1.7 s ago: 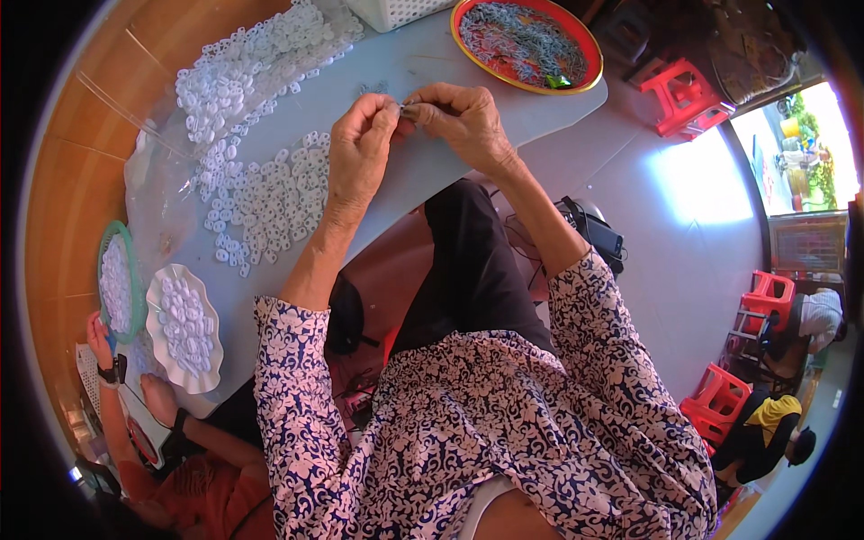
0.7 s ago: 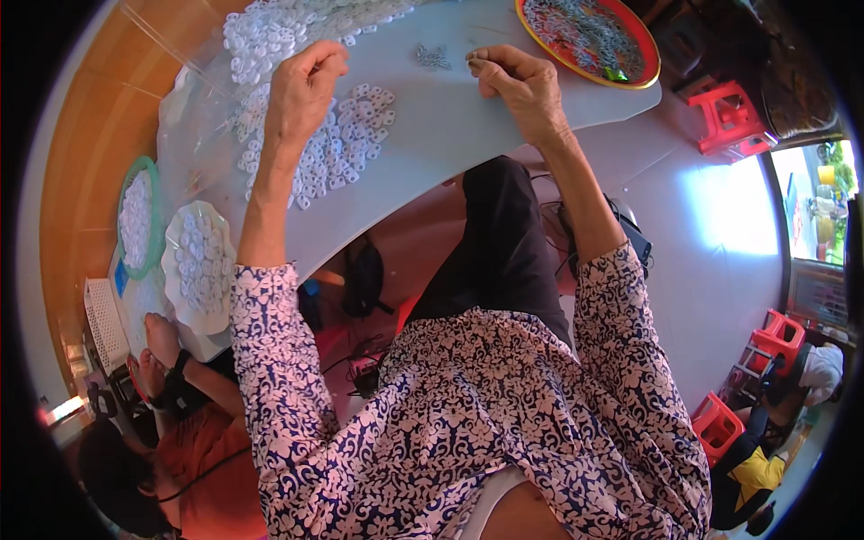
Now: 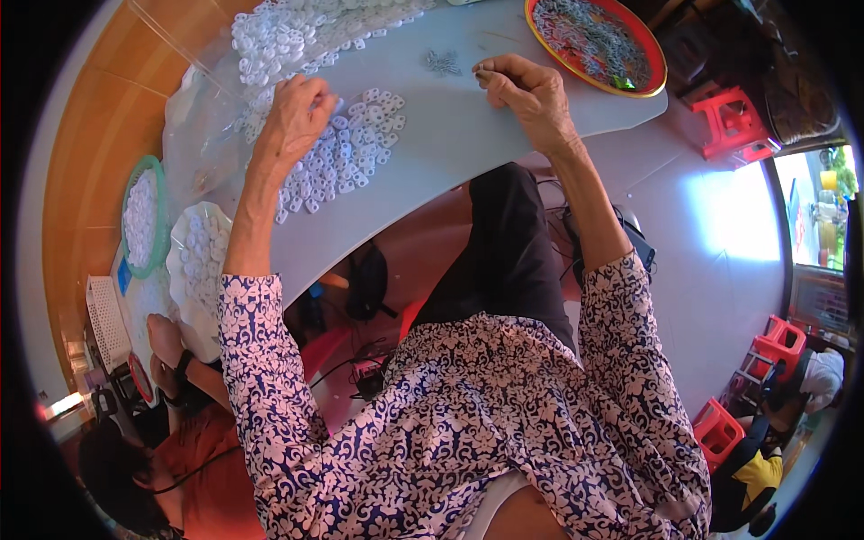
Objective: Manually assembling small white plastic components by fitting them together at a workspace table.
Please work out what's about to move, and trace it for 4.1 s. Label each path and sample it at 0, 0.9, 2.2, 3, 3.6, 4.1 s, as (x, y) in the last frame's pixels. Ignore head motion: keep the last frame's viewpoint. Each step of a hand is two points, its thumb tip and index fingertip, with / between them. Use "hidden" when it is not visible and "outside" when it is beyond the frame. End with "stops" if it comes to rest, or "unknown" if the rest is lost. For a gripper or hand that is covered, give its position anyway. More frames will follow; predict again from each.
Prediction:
small white plastic clip half: (478, 72) (473, 73) (461, 85) (462, 89) stops
left hand: (328, 103)/(324, 94) (454, 73)/(460, 67) (446, 66)/(452, 70) (444, 68)/(452, 69) (445, 68)/(455, 75) (450, 73)/(452, 88)
right hand: (486, 77)/(477, 73) (485, 67)/(475, 70) (473, 93)/(474, 67) stops

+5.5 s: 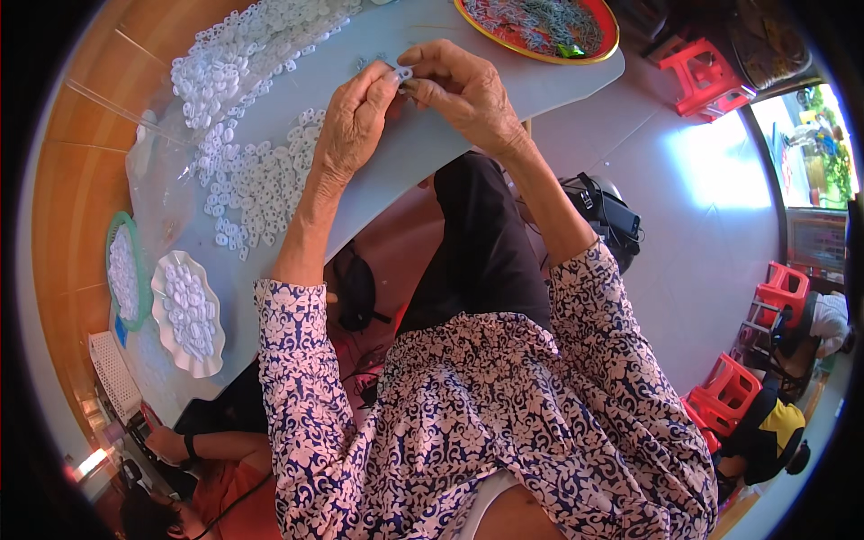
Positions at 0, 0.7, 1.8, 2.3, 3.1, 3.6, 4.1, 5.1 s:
left hand: (393, 71)/(390, 87) (389, 70)/(391, 88) (387, 71)/(396, 88) (392, 81)/(390, 99) (384, 73)/(385, 97) (400, 80)/(401, 94) (396, 77)/(396, 91) (444, 126)/(435, 129)
right hand: (415, 88)/(405, 62) (416, 88)/(408, 62) (400, 97)/(397, 62) (398, 105)/(406, 76) (405, 97)/(400, 78) (417, 73)/(406, 77) (415, 73)/(404, 76) (389, 5)/(391, 7)

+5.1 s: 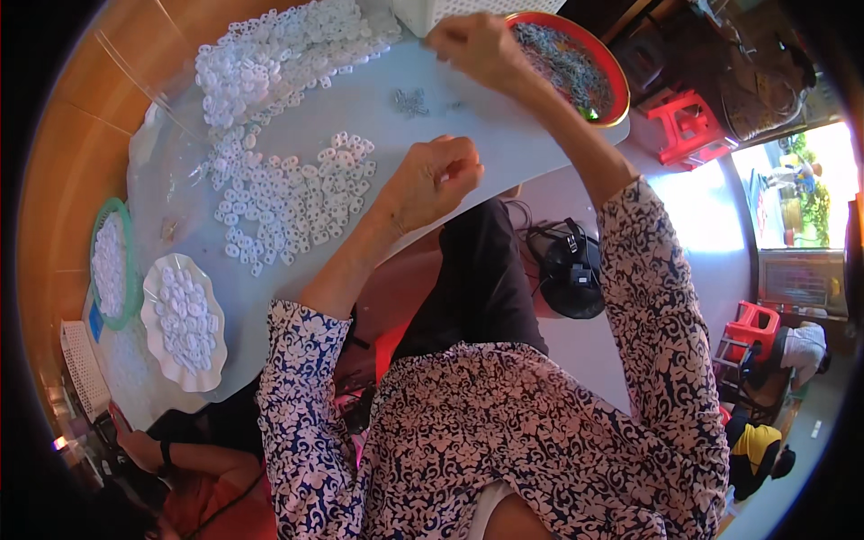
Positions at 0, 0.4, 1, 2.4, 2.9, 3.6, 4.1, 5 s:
small white plastic clip half: hidden hidden hidden hidden hidden (424, 130) (441, 131) (442, 119)
left hand: (473, 169)/(463, 171) (475, 168)/(468, 167) (479, 164)/(469, 171) (342, 124)/(342, 117) (352, 122)/(349, 114) (421, 128)/(432, 132) (444, 127)/(449, 129) (434, 118)/(441, 125)
right hand: (435, 42)/(434, 44) (439, 79)/(432, 73) (458, 71)/(449, 68) (458, 115)/(457, 111) (454, 117)/(454, 115) (457, 117)/(451, 109) (456, 119)/(451, 103) (461, 108)/(458, 88)

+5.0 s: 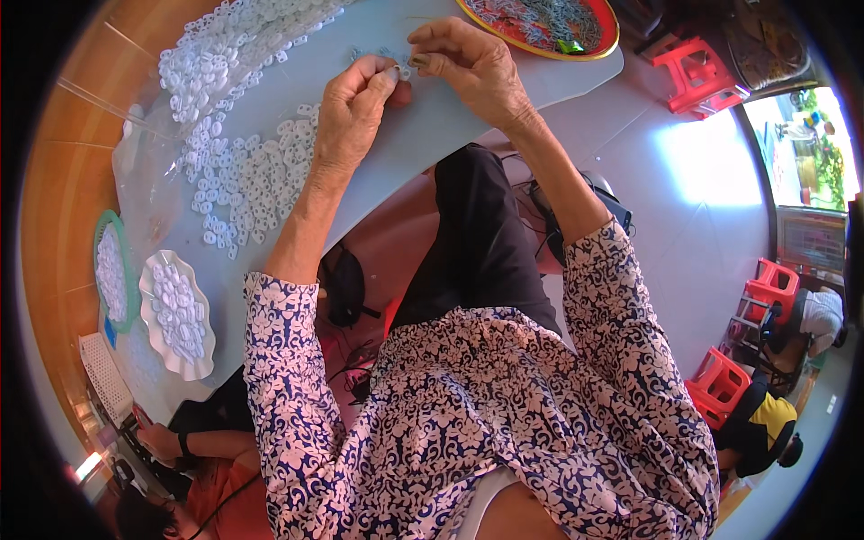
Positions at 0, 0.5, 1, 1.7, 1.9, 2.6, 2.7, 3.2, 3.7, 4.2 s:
small white plastic clip half: (402, 72) (407, 78) (407, 80) (409, 74) (413, 76) (406, 67) (411, 63) (424, 58) (417, 66) (405, 72)
small white plastic clip half: hidden hidden hidden hidden hidden hidden hidden hidden (299, 109) (390, 68)
left hand: (391, 72)/(403, 79) (395, 74)/(403, 83) (396, 78)/(405, 84) (395, 77)/(408, 79) (402, 80)/(413, 81) (404, 70)/(417, 74) (403, 67)/(415, 71) (281, 94)/(283, 90) (299, 117)/(297, 109) (380, 64)/(393, 63)
right hand: (421, 58)/(415, 37) (419, 65)/(410, 44) (415, 69)/(410, 59) (413, 59)/(413, 60) (414, 65)/(415, 66) (419, 67)/(414, 56) (420, 62)/(416, 54) (427, 56)/(423, 58) (422, 67)/(417, 64) (420, 67)/(410, 64)

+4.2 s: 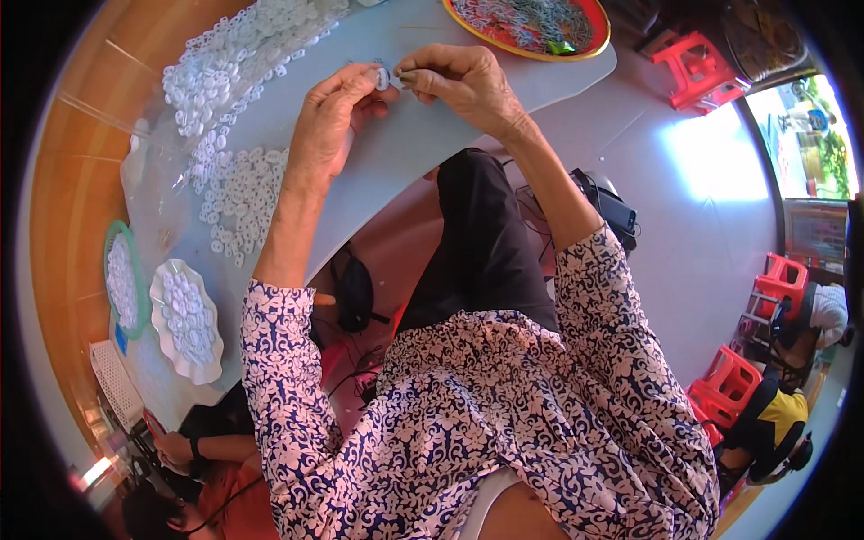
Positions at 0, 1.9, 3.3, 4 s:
small white plastic clip half: (382, 78) (395, 62) stops
left hand: (372, 75)/(386, 72) (388, 62)/(391, 76) (379, 66)/(389, 81) (387, 64)/(398, 88)
right hand: (411, 76)/(402, 73) (410, 70)/(401, 51) (398, 90)/(391, 60) (415, 78)/(404, 49)

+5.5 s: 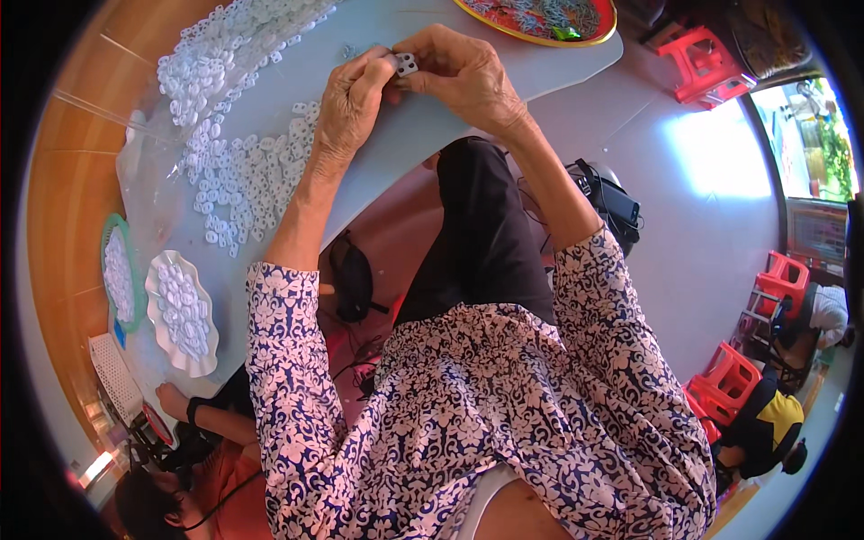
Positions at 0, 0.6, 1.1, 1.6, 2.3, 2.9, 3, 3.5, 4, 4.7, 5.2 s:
left hand: (387, 55)/(392, 77) (394, 61)/(395, 77) (402, 67)/(400, 83) (410, 70)/(403, 87) (442, 93)/(433, 97) (438, 98)/(424, 103) (442, 98)/(429, 101) (433, 88)/(428, 96) (437, 91)/(426, 102) (417, 92)/(416, 95) (363, 93)/(363, 90)
right hand: (404, 78)/(400, 57) (405, 83)/(410, 67) (407, 79)/(407, 64) (424, 59)/(416, 53) outside (393, 34)/(386, 31) (392, 34)/(385, 31) (425, 30)/(432, 25) (396, 8)/(390, 3) (432, 62)/(431, 46) (446, 59)/(446, 48)

